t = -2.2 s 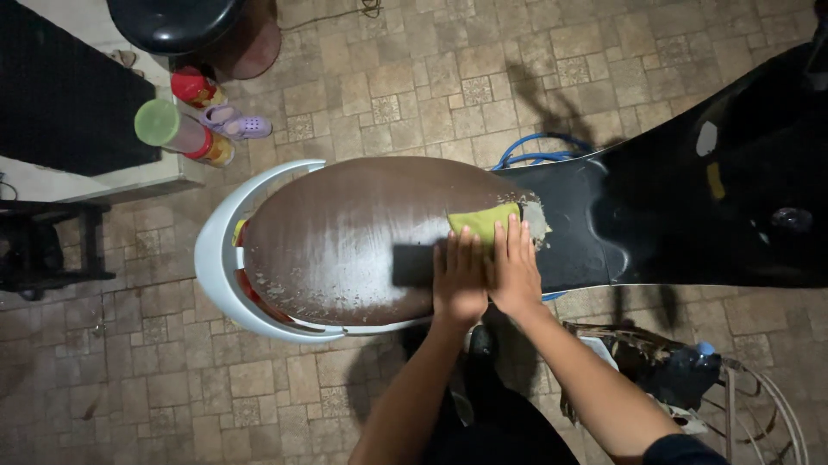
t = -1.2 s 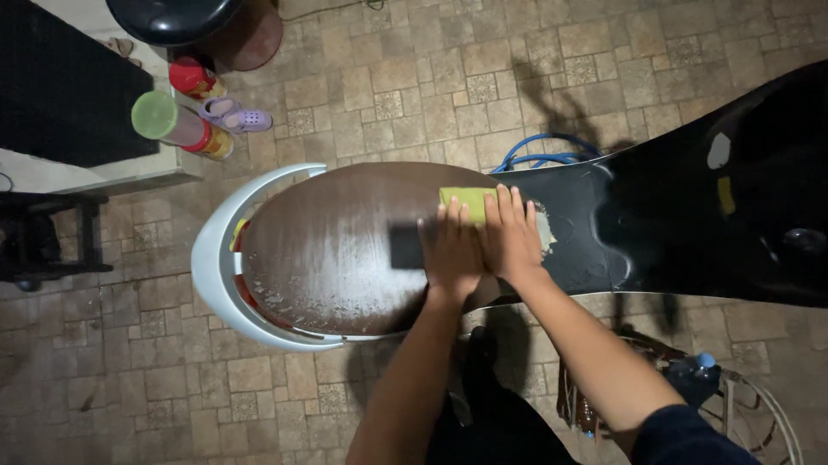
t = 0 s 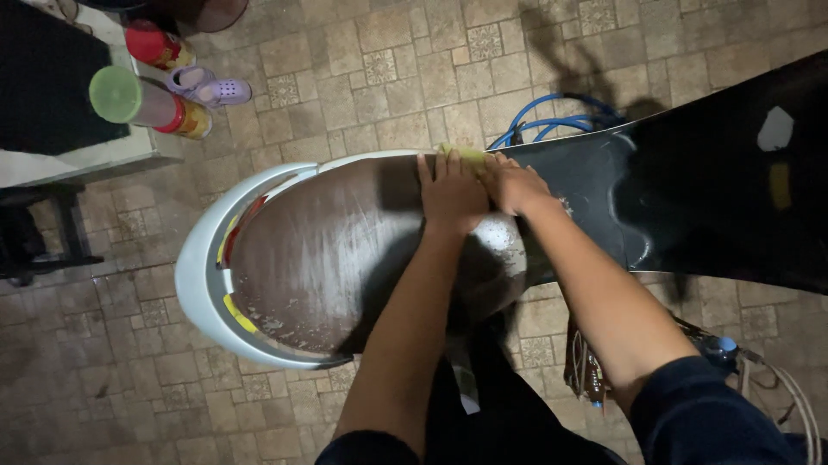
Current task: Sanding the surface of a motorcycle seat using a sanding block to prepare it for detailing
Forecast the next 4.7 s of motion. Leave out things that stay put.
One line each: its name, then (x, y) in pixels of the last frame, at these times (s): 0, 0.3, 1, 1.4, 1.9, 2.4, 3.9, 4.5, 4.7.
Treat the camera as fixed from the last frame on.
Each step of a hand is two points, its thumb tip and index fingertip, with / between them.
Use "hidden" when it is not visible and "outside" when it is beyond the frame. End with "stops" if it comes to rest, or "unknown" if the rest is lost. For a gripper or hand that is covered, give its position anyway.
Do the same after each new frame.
yellow-green wrapped sanding block: (466, 161) (473, 171) (483, 233) (484, 232) (486, 225) (492, 236) (491, 251) (479, 258) (466, 262)
left hand: (480, 183)/(465, 160) (481, 199)/(467, 171) (485, 270)/(475, 245) (484, 276)/(478, 240) (480, 258)/(477, 230) (475, 268)/(482, 238) (460, 262)/(487, 227) stops
right hand: (484, 181)/(486, 160) (480, 189)/(490, 166) (480, 267)/(494, 227) (479, 261)/(498, 226) (477, 251)/(496, 214) (473, 260)/(502, 229) (485, 249)/(518, 244) (463, 255)/(500, 250) (451, 260)/(487, 253)

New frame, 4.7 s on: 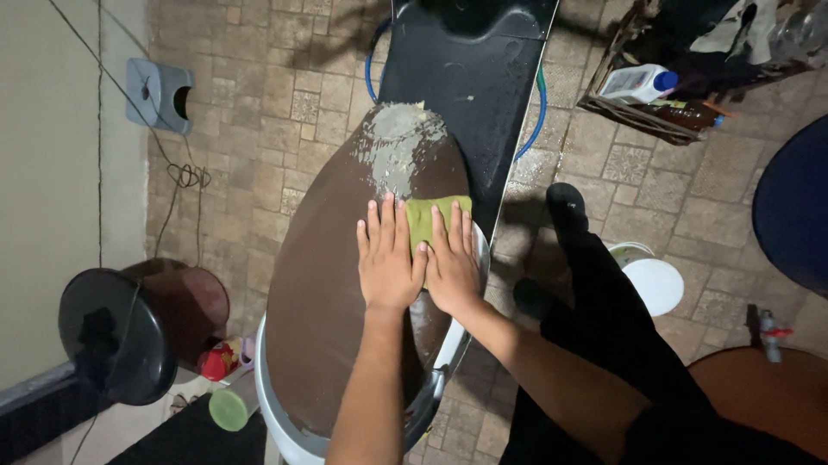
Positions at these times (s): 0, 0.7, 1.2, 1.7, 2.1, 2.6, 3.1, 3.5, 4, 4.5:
yellow-green wrapped sanding block: (437, 235) (435, 203) (436, 175) (438, 199) (440, 252) (440, 248) (434, 181) (435, 173) (435, 239) (441, 239)
right hand: (429, 250)/(434, 209) (429, 210)/(437, 173) (436, 172)/(441, 139) (436, 204)/(441, 168) (431, 264)/(440, 225) (431, 258)/(441, 220) (435, 175)/(436, 147) (434, 169)/(440, 135) (430, 250)/(434, 211) (434, 245)/(439, 209)

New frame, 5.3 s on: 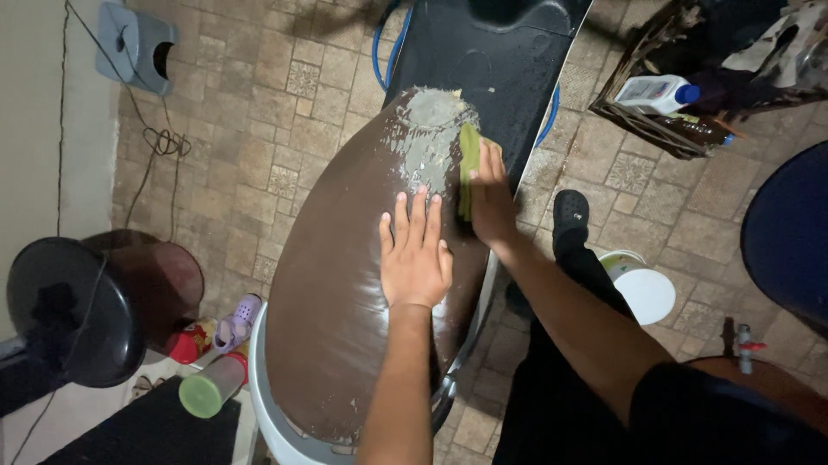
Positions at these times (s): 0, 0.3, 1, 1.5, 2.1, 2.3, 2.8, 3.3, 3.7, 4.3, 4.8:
yellow-green wrapped sanding block: (472, 172) (471, 218) (469, 238) (473, 165) (472, 215) (467, 252) (468, 252) (469, 183) (471, 171) (467, 257) (467, 249)
right hand: (472, 170)/(479, 135) (469, 221)/(480, 185) (460, 241)/(461, 247) (479, 164)/(485, 134) (464, 225)/(461, 197) (454, 260)/(456, 235) (457, 258)/(464, 228) (472, 187)/(480, 147) (473, 172)/(480, 136) (454, 269)/(466, 233) (455, 258)/(465, 231)

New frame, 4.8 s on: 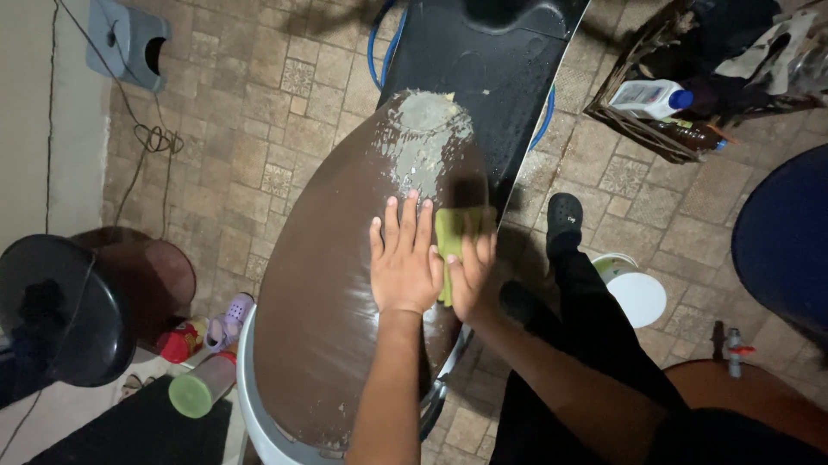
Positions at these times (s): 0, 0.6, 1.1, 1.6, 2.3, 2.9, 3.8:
yellow-green wrapped sanding block: (461, 251) (471, 169) (471, 207) (464, 265) (470, 195) (472, 191) (467, 252)
right hand: (448, 260)/(459, 233) (471, 166)/(481, 133) (465, 214)/(466, 186) (449, 279)/(465, 238) (466, 181)/(476, 149) (470, 193)/(479, 159) (456, 257)/(470, 219)

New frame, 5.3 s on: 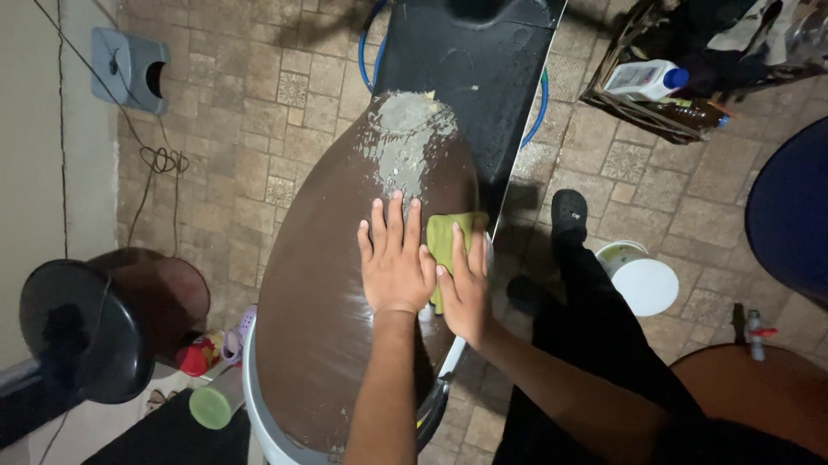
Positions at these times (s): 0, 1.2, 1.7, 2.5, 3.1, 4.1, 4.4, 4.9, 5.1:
yellow-green wrapped sanding block: (453, 257) (453, 169) (459, 234) (457, 232) (456, 162) (454, 260) (456, 248) (456, 166) (459, 158)
right hand: (440, 268)/(456, 228) (455, 165)/(462, 134) (447, 242)/(460, 202) (444, 239)/(461, 200) (458, 162)/(466, 132) (442, 276)/(454, 233) (444, 255)/(458, 215) (457, 161)/(465, 128) (462, 160)/(460, 142)

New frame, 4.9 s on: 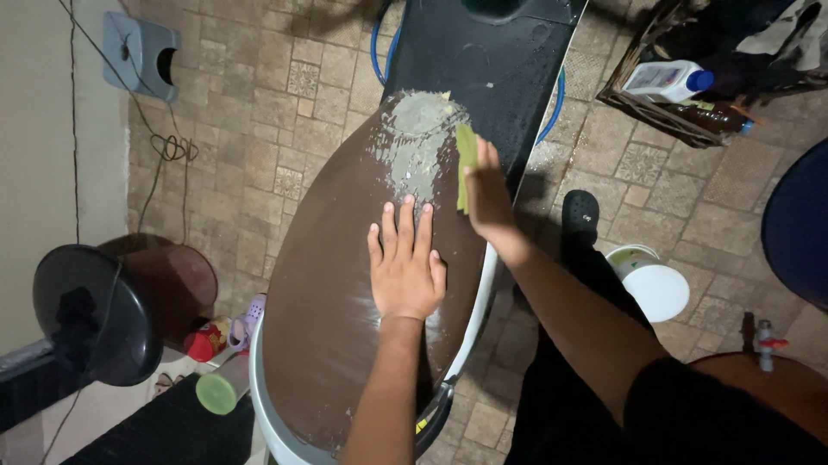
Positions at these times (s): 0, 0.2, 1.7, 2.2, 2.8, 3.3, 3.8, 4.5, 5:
yellow-green wrapped sanding block: (467, 169) (470, 160) (469, 217) (469, 168) (467, 251) (465, 262) (474, 205) (474, 191) (466, 270)
right hand: (468, 164)/(477, 131) (473, 162)/(472, 143) (459, 222)/(455, 244) (468, 166)/(476, 127) (453, 266)/(469, 224) (450, 276)/(466, 235) (464, 204)/(463, 178) (471, 198)/(477, 166) (447, 289)/(465, 244)

